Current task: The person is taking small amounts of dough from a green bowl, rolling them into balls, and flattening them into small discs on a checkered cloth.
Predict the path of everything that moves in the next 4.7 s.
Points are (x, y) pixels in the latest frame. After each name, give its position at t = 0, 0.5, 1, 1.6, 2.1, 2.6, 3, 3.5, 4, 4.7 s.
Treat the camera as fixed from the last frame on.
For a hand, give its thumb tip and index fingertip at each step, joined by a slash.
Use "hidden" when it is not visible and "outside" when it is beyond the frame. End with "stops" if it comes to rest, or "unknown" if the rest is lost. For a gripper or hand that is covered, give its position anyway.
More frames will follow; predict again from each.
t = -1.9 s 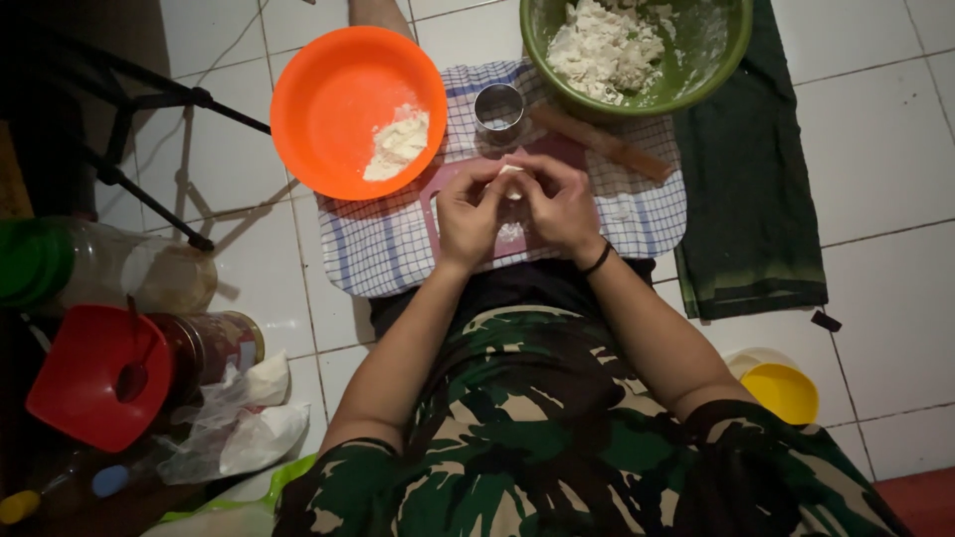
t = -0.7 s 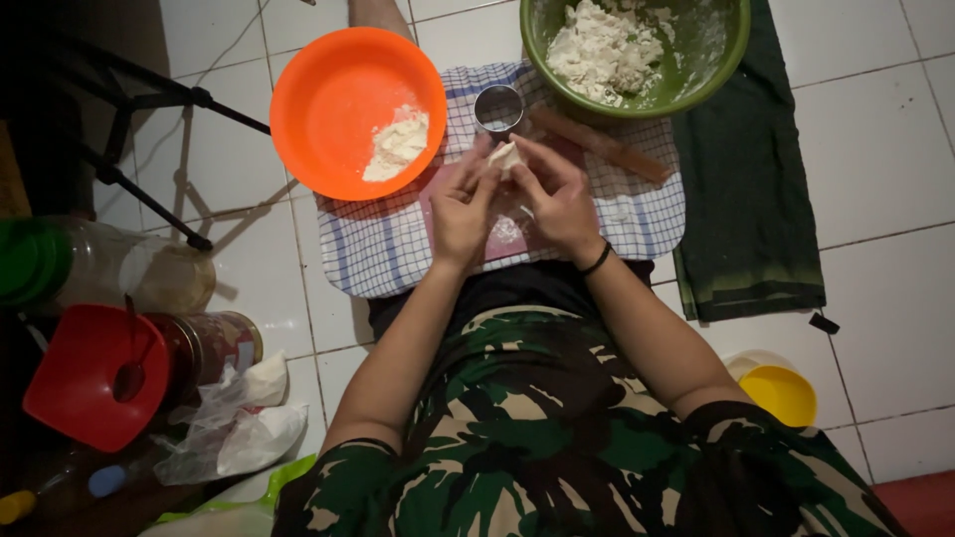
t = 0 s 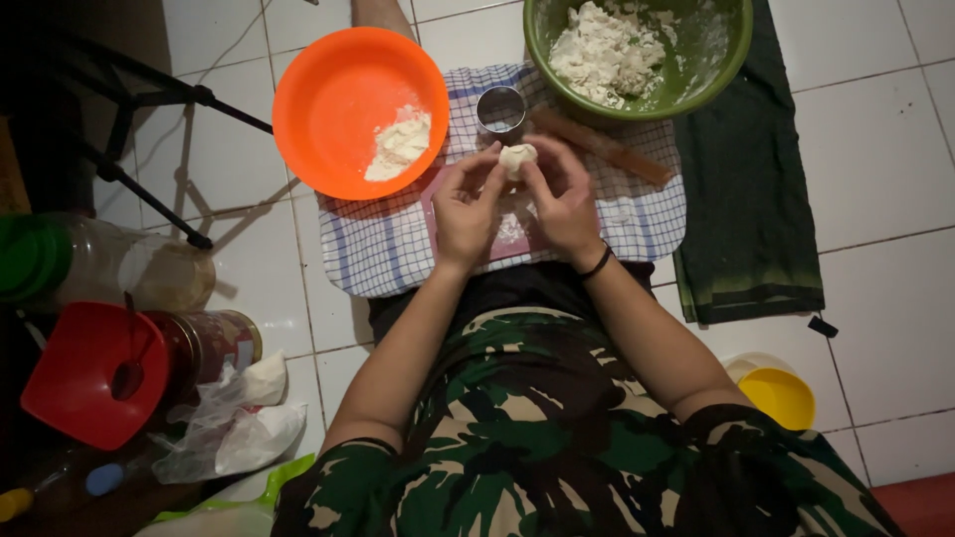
left hand: (506, 168)/(499, 150) (503, 167)/(500, 153) (520, 178)/(515, 163) (504, 162)/(487, 140) (499, 154)/(493, 140) (499, 160)/(498, 145) (497, 159)/(499, 146) (509, 164)/(504, 148) (500, 163)/(493, 147) (500, 163)/(501, 150)
right hand: (516, 165)/(518, 134) (510, 172)/(499, 156) (514, 164)/(510, 155) (510, 169)/(509, 138) (493, 183)/(499, 136) (508, 171)/(506, 142) (531, 158)/(532, 129) (515, 170)/(516, 152) (505, 172)/(509, 136) (513, 165)/(513, 139)

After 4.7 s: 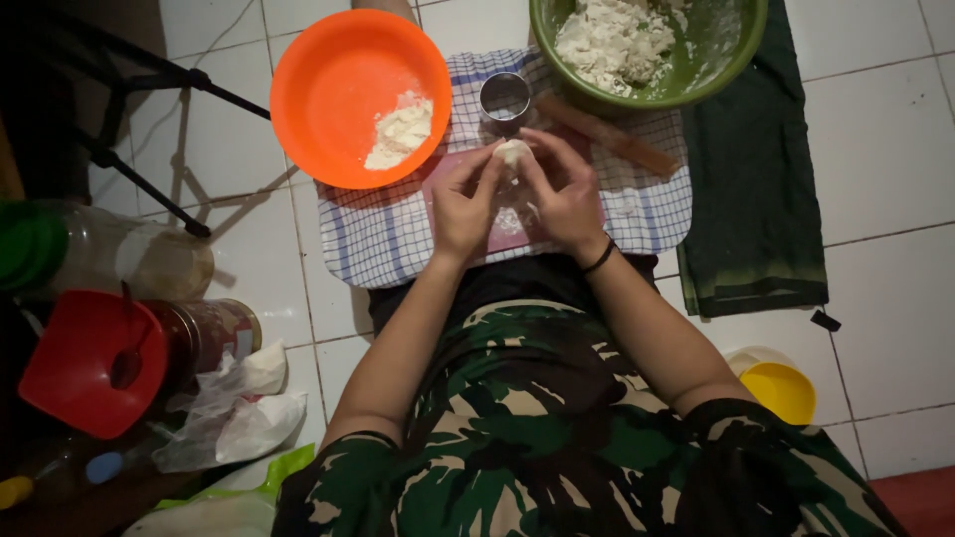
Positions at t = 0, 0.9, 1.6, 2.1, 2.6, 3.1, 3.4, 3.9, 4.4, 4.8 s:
small white dough piece: (512, 154) (499, 159) (498, 159) (499, 160) (501, 163) (500, 160) (503, 155) (497, 155) (495, 163) (504, 160)
right hand: (515, 159)/(515, 133) (511, 172)/(506, 148) (502, 170)/(500, 145) (506, 171)/(500, 144) (502, 180)/(504, 149) (513, 165)/(506, 146) (508, 170)/(507, 138) (498, 178)/(502, 139) (507, 175)/(502, 163) (508, 169)/(522, 129)

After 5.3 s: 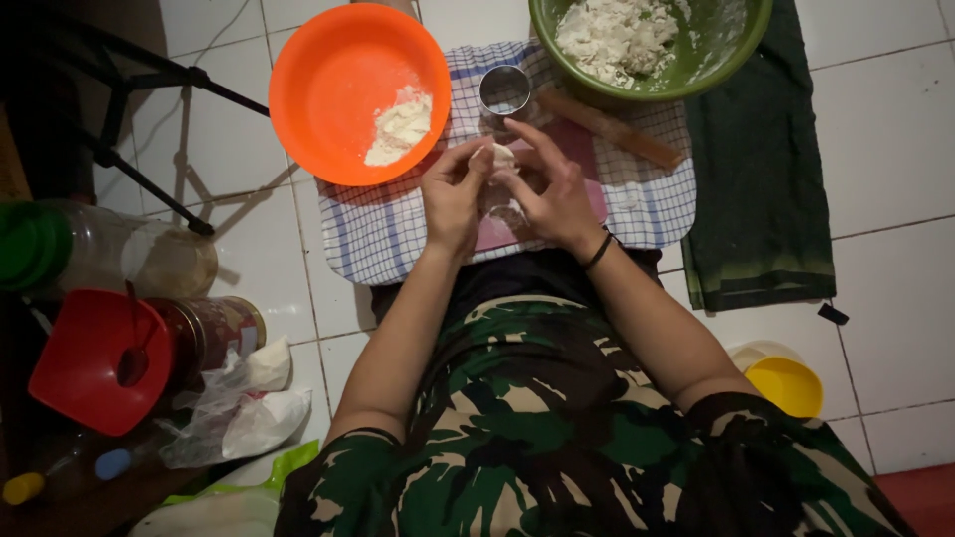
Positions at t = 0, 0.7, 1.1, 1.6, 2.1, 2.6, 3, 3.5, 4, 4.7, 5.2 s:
right hand: (492, 179)/(503, 123) (505, 168)/(501, 141) (504, 163)/(509, 141) (502, 167)/(504, 134) (516, 152)/(509, 138) (510, 158)/(507, 151) (501, 168)/(516, 120) (502, 169)/(501, 147) (497, 168)/(507, 133) (498, 164)/(504, 134) (493, 177)/(501, 126)

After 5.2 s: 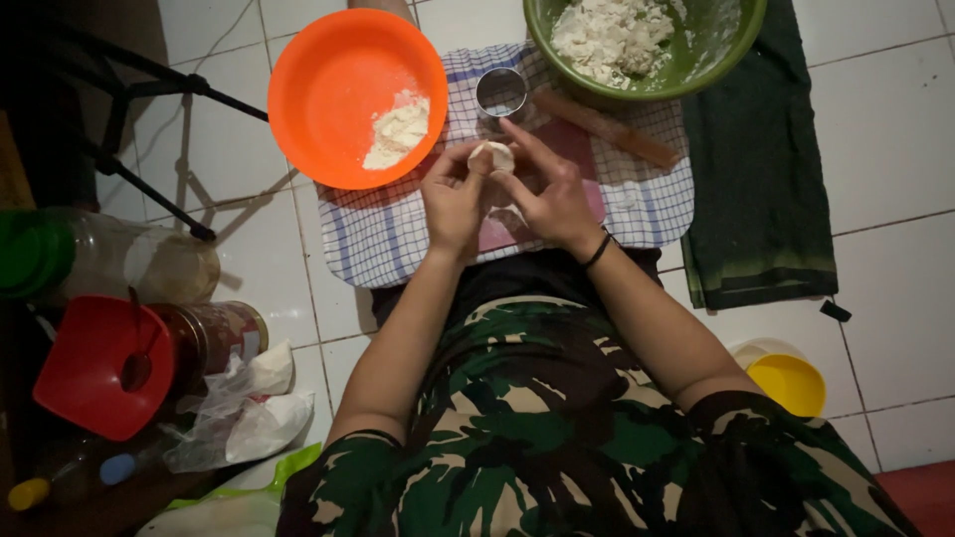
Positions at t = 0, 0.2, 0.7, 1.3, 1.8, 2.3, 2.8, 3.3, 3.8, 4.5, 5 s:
small white dough piece: (494, 158) (491, 160) (503, 163) (496, 159) (499, 159) (511, 166) (514, 162) (520, 161) (521, 155) (503, 170) (508, 154)
left hand: (495, 152)/(493, 142) (501, 157)/(495, 151) (509, 156)/(497, 141) (493, 154)/(485, 152) (505, 158)/(499, 148) (501, 156)/(501, 150) (493, 156)/(500, 147) (491, 154)/(492, 131) (520, 170)/(510, 148) (507, 163)/(498, 152) (505, 156)/(497, 144)
right hand: (492, 177)/(501, 126) (496, 171)/(497, 148) (512, 160)/(507, 146) (497, 172)/(498, 151) (494, 171)/(495, 143) (493, 183)/(500, 127) (499, 177)/(501, 144) (522, 154)/(511, 133) (518, 150)/(520, 137) (503, 172)/(506, 161) (512, 153)/(514, 136)

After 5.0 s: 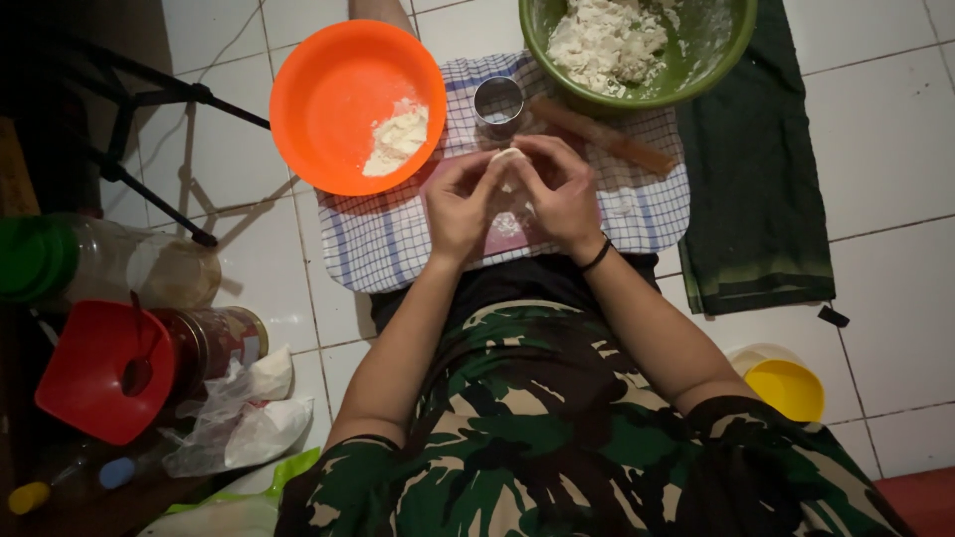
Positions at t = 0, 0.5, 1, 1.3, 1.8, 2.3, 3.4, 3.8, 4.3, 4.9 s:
left hand: (504, 161)/(496, 150) (518, 174)/(498, 139) (504, 166)/(495, 154) (509, 170)/(494, 146) (507, 165)/(490, 134) (509, 165)/(491, 132) (509, 167)/(501, 160) (513, 175)/(502, 162) (505, 156)/(503, 143) (508, 161)/(510, 150)
right hand: (511, 159)/(513, 142) (524, 149)/(525, 136) (508, 168)/(513, 159) (521, 156)/(523, 145) (515, 154)/(517, 146) (511, 159)/(516, 144) (512, 183)/(507, 172) stops

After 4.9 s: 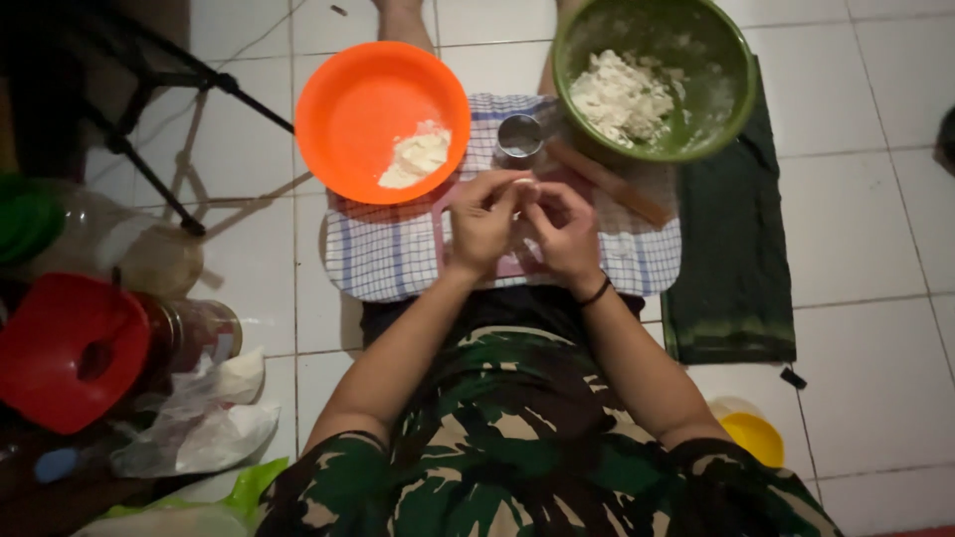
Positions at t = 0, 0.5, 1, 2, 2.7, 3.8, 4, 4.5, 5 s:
left hand: (525, 184)/(530, 174) (522, 180)/(530, 172) (530, 179)/(541, 167) (539, 191)/(539, 183) (535, 175)/(533, 168) (536, 188)/(533, 171) (535, 190)/(532, 179) (530, 180)/(527, 149) (538, 190)/(537, 176)
right hand: (522, 203)/(523, 191) (516, 204)/(512, 197) (526, 193)/(519, 192) (524, 203)/(528, 187) (523, 198)/(546, 165) (533, 193)/(536, 188) (533, 198)/(535, 195) (539, 193)/(551, 172) (535, 195)/(541, 189)

